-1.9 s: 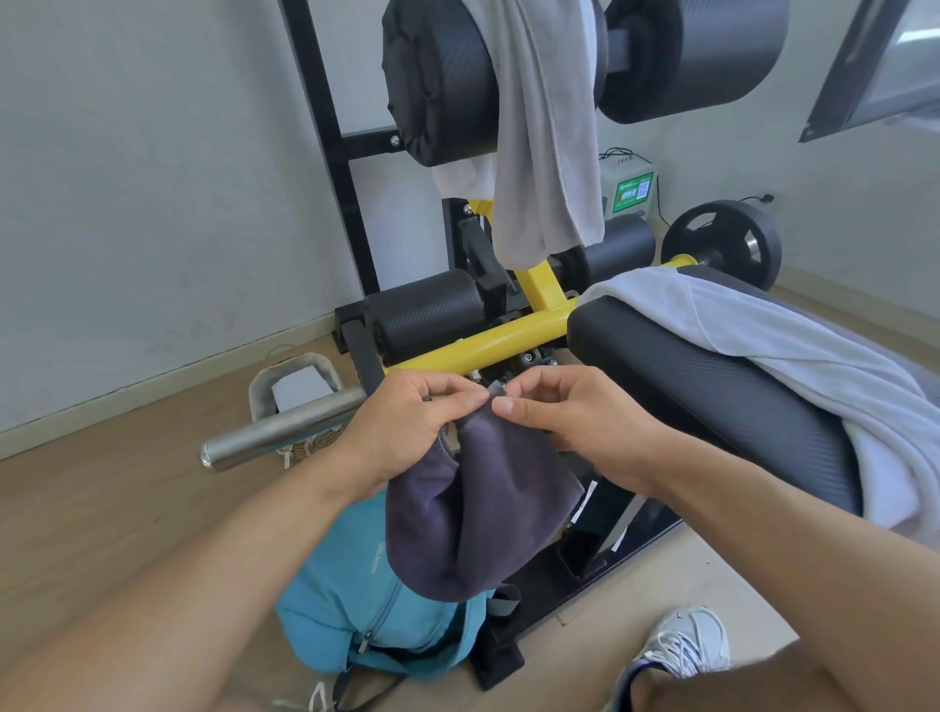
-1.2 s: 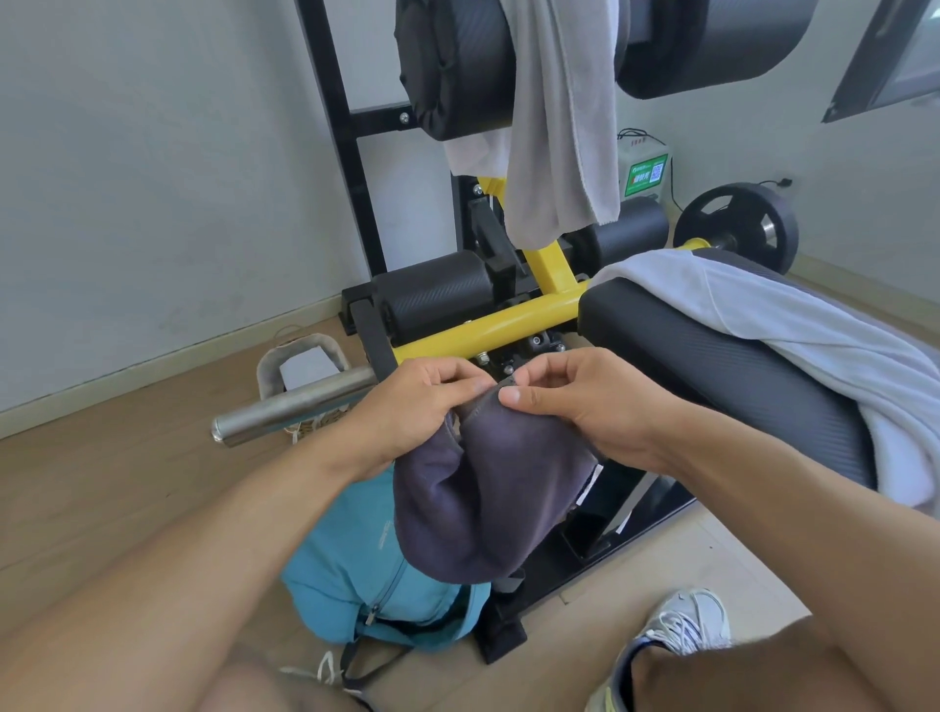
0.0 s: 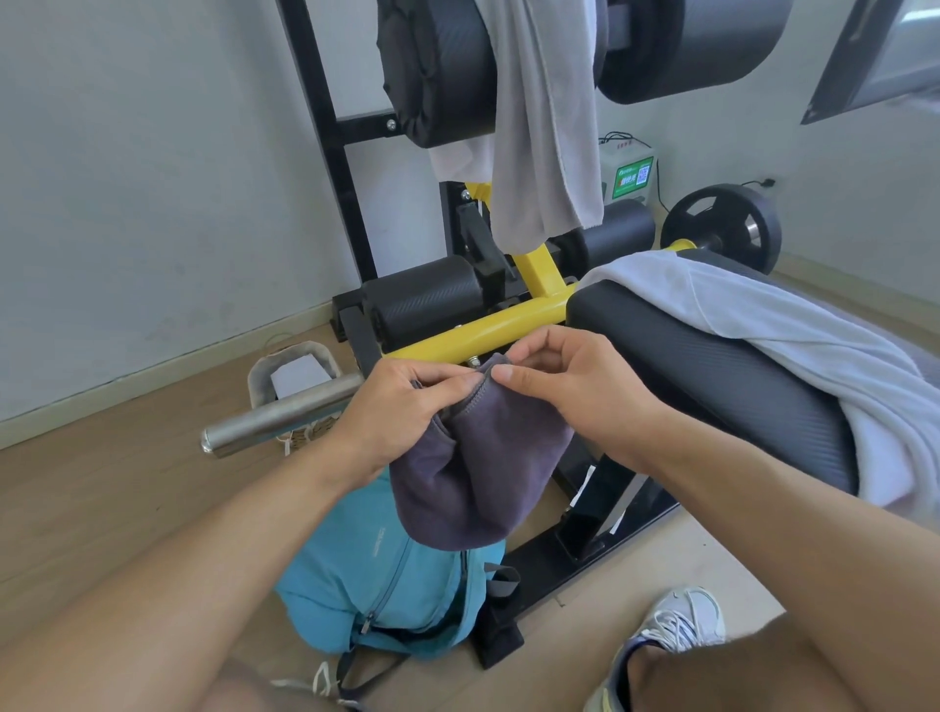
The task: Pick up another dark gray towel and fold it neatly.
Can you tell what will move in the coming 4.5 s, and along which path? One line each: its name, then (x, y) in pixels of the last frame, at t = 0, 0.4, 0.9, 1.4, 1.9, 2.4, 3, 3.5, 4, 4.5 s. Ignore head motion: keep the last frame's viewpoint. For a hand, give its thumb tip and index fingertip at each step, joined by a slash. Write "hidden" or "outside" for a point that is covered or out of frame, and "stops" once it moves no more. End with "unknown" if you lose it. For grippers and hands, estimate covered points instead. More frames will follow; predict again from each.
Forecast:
dark gray towel: (477, 462) (479, 400) (470, 418) (476, 459) (480, 473) (493, 479) (501, 474) (473, 465) (497, 422) (489, 447)
left hand: (479, 376)/(490, 379) (380, 357)/(339, 412) (363, 391)/(364, 387) (386, 367)/(393, 400) (459, 377)/(459, 398) (467, 387)/(473, 414) (479, 434)/(453, 396) (458, 403)/(467, 401) (469, 411)/(456, 386) (489, 422)/(449, 326)
right hand: (496, 373)/(509, 369) (572, 326)/(570, 299) (582, 361)/(577, 351) (559, 358)/(566, 385) (454, 382)/(480, 387) (457, 391)/(477, 397) (496, 434)/(465, 397) (505, 452)/(514, 431) (522, 379)/(522, 377) (461, 460)/(458, 392)

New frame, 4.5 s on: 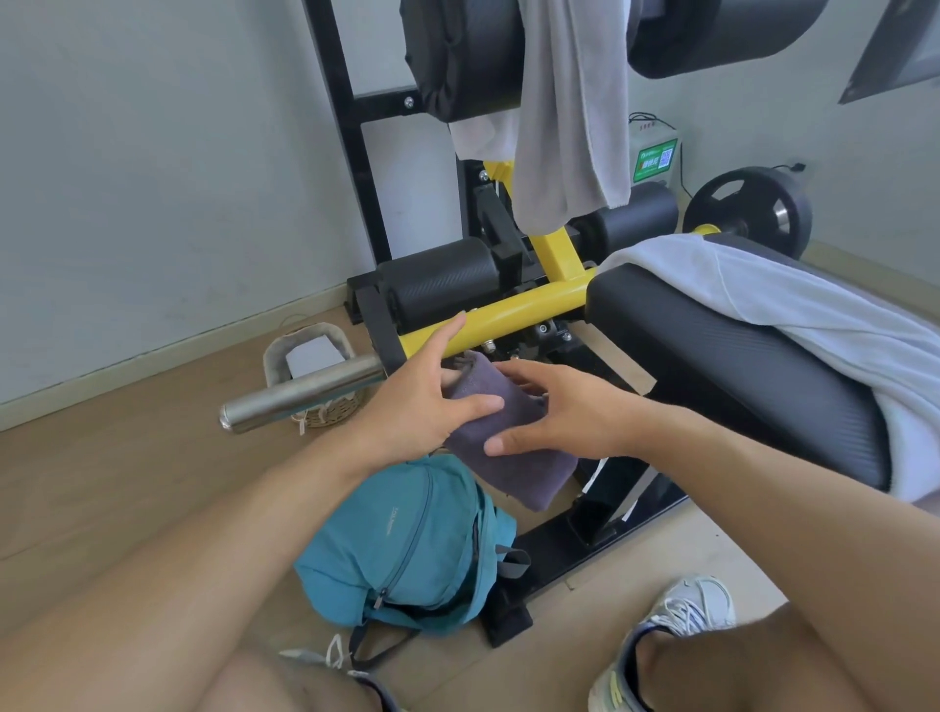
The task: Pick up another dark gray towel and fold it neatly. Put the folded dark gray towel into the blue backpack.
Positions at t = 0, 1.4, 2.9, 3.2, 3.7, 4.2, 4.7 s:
dark gray towel: (507, 429) (471, 401) (478, 390) (487, 423) (499, 448) (531, 512) (521, 552)
blue backpack: (402, 543) (402, 543) (402, 543) (402, 543) (402, 543) (402, 543) (416, 513)
left hand: (508, 404)/(469, 307) (427, 327)/(414, 354) (455, 357)/(467, 364) (479, 368)/(469, 365) (453, 367)/(462, 367) (452, 504)/(445, 495) (462, 574)/(446, 565)
right hand: (479, 441)/(476, 374) (497, 420)/(483, 393) (487, 401)/(499, 379) (490, 410)/(502, 404) (481, 424)/(471, 419) (515, 486)/(527, 486) (522, 525)/(532, 536)

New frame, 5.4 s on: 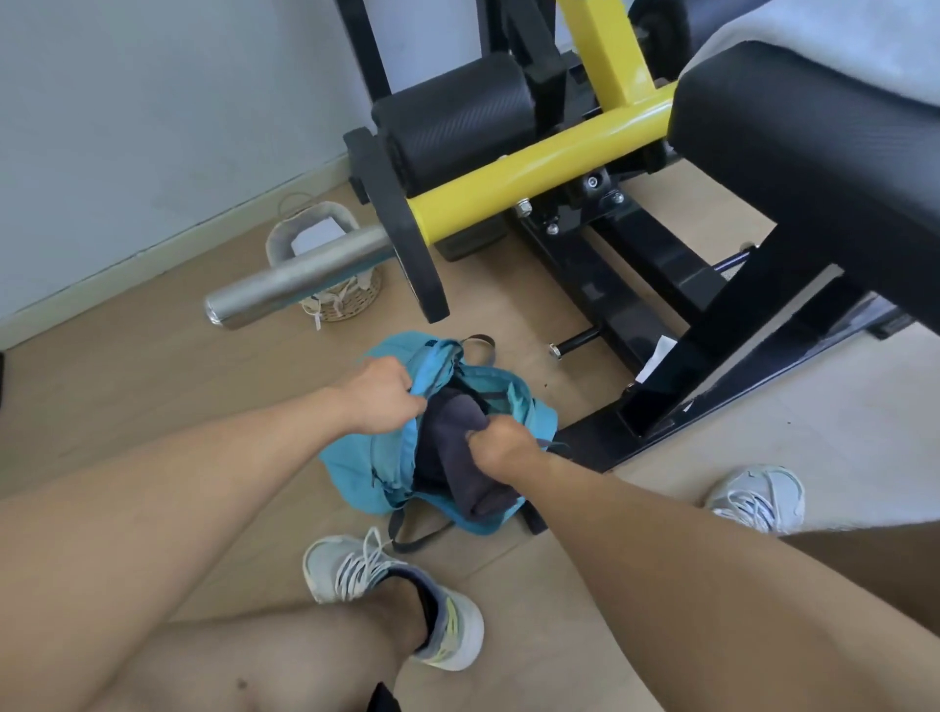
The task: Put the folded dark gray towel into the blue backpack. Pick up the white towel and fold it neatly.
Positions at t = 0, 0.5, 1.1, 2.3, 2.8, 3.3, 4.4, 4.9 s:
dark gray towel: (464, 452) (432, 420) (431, 427) hidden hidden hidden hidden hidden
blue backpack: (426, 433) (403, 418) (399, 420) (404, 481) stops
white towel: (844, 41) (844, 41) (844, 41) outside (802, 278) (521, 350) (522, 319) (565, 332)
left hand: (414, 407)/(388, 398) (350, 404)/(345, 411) (347, 410)/(334, 417) (735, 201)/(747, 168) (716, 217)/(644, 206) (417, 189)/(380, 246) (524, 196)/(501, 191) (571, 236)/(534, 169)
right hand: (473, 434)/(480, 438) (436, 419)/(461, 387) (429, 438)/(468, 410) (936, 84)/outside (657, 149)/(669, 177) (579, 277)/(608, 289) (510, 251)/(525, 270) (537, 139)/(524, 179)

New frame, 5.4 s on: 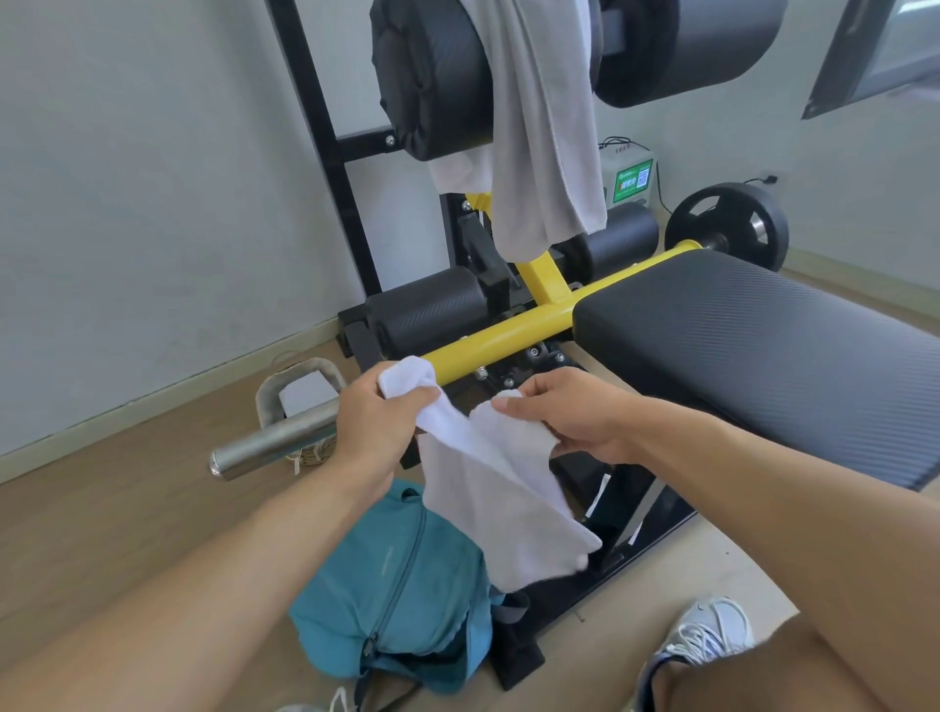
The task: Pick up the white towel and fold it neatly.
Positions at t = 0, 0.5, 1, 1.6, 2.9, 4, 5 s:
white towel: (496, 477) (485, 457) (494, 477) (518, 491) (506, 497) (463, 458) (501, 447)
left hand: (433, 386)/(424, 373) (450, 377)/(472, 395) (444, 377)/(463, 382) (460, 385)/(495, 380) (477, 376)/(490, 393) (345, 358)/(360, 374) (399, 360)/(414, 369)
right hand: (491, 404)/(510, 416) (480, 403)/(477, 379) (469, 377)/(472, 384) (471, 367)/(482, 384) (477, 370)/(473, 392) (553, 419)/(565, 381) (559, 356)/(569, 359)

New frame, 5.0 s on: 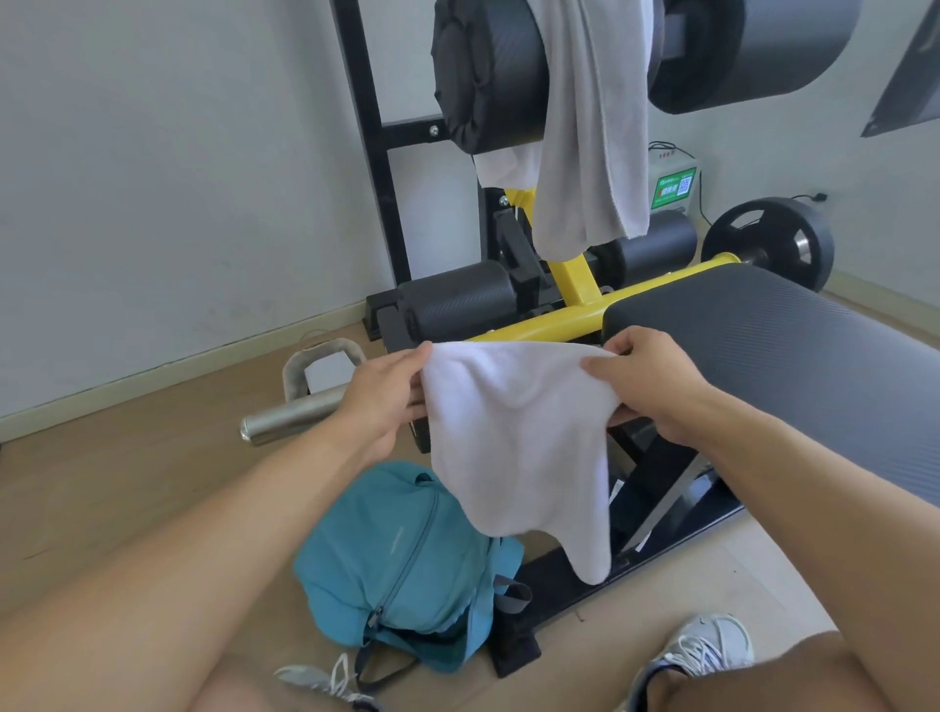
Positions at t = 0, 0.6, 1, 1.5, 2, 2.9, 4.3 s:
white towel: (521, 440) (503, 458) (501, 456) (523, 463) (513, 451) (535, 469) (516, 438)
left hand: (430, 346)/(444, 356) (483, 351)/(504, 365) (483, 353)/(499, 364) (511, 356)/(510, 373) (475, 359)/(477, 369) (484, 366)/(486, 383) (506, 366)/(512, 394)
right hand: (587, 357)/(597, 360) (506, 415)/(497, 374) (502, 383)/(515, 381) (505, 367)/(515, 364) (537, 395)/(570, 386) (537, 425)/(553, 404) (521, 412)/(514, 383)

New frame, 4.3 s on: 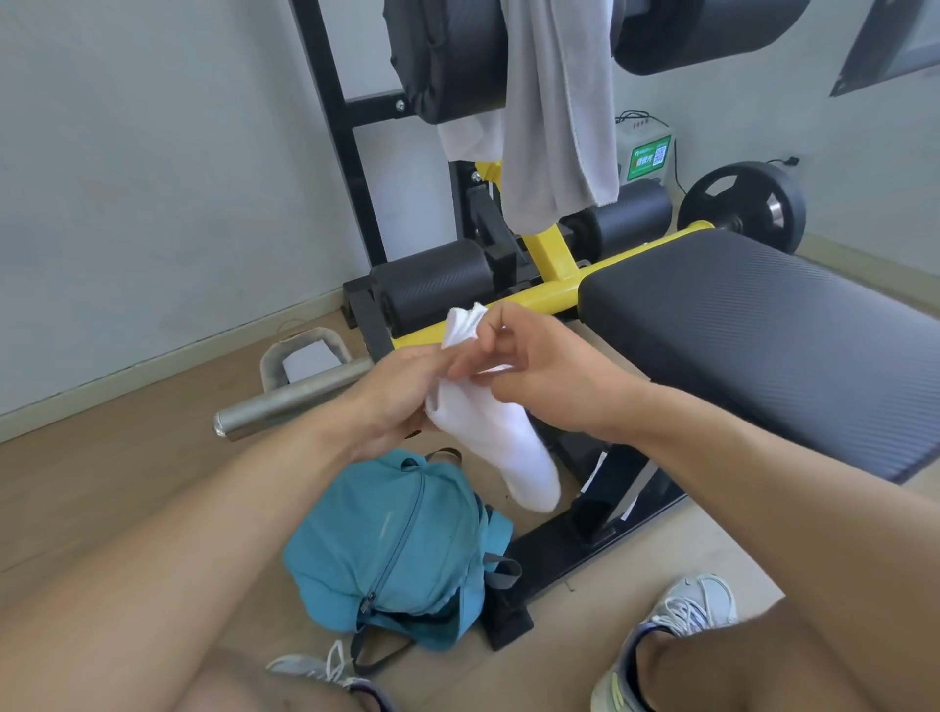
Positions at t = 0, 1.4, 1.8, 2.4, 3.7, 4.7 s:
white towel: (492, 415) (499, 445) (501, 458) (496, 467) (474, 409) (516, 453)
left hand: (479, 344)/(488, 372) (496, 345)/(487, 380) (513, 411)/(500, 376) (501, 366)/(494, 393) (355, 334)/(367, 358) (492, 350)/(506, 384)
right hand: (495, 389)/(486, 360) (500, 374)/(506, 372) (501, 370)/(513, 369) (485, 402)/(513, 404) (556, 336)/(564, 350) (464, 399)/(483, 393)

